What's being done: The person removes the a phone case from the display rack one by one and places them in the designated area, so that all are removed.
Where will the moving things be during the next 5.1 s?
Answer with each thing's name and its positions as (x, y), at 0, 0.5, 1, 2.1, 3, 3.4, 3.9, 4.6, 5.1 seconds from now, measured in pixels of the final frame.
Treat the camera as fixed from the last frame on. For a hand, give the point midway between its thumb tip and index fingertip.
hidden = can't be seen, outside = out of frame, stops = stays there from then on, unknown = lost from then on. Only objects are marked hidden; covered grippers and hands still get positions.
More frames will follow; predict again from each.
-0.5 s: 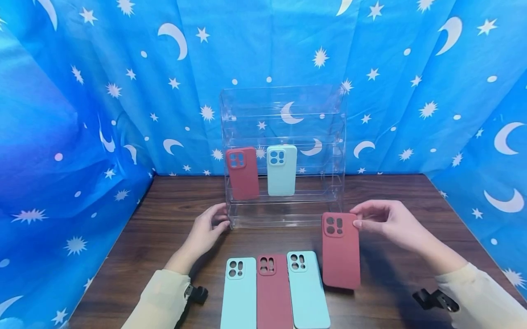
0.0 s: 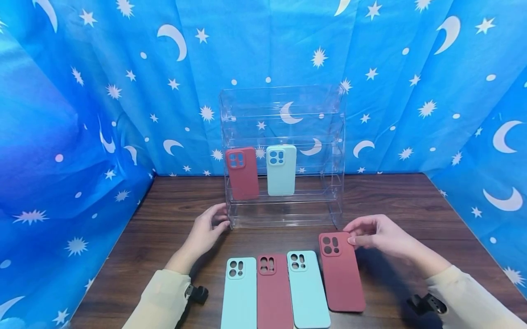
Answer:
red phone case: (341, 271) (340, 276) (340, 279) stops
right hand: (350, 235) (346, 241) (346, 245) (341, 241) (315, 202) (305, 183) (301, 158) (296, 152) (297, 154)

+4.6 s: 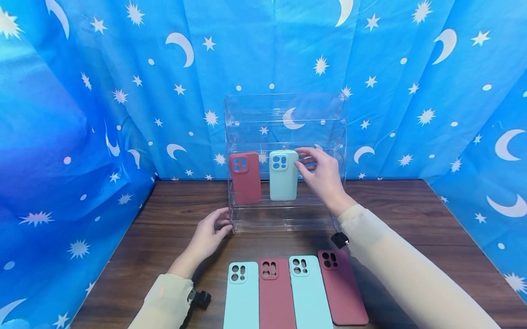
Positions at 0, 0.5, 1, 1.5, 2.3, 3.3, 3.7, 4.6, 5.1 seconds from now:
mint green phone case: (283, 175) (283, 177) (287, 176) (295, 174) (316, 203) (362, 245) (371, 261) (372, 275) (371, 276)
right hand: (299, 156) (300, 158) (305, 159) (316, 159) (339, 181) (382, 216) (387, 233) (379, 246) (378, 247)

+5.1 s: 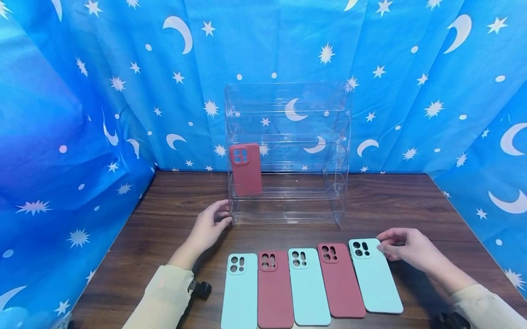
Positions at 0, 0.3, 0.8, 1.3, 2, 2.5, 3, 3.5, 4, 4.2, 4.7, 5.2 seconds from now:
mint green phone case: (375, 275) (374, 276) (358, 298) stops
red phone case: (246, 169) (246, 169) (246, 169) (246, 169) (246, 169) (246, 169) (246, 169) (246, 170) (246, 171) (246, 171) (246, 169) (256, 162)
right hand: (380, 242) (381, 243) (379, 241) (359, 227) (309, 201) (283, 172) (269, 155) (261, 148) (258, 149) (259, 150) (261, 149) (272, 142)

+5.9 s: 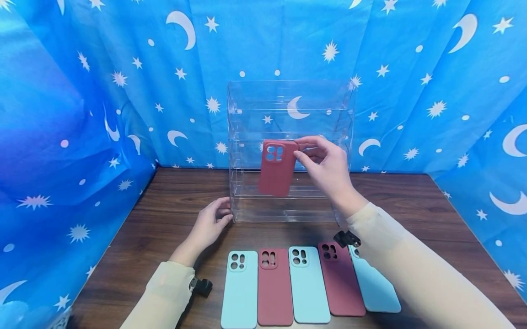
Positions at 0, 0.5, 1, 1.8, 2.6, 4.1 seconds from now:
red phone case: (278, 168) (297, 176) (316, 188) (351, 212) (398, 249) (409, 275)
right hand: (298, 147) (318, 153) (335, 163) (369, 185) (412, 217) (412, 242)

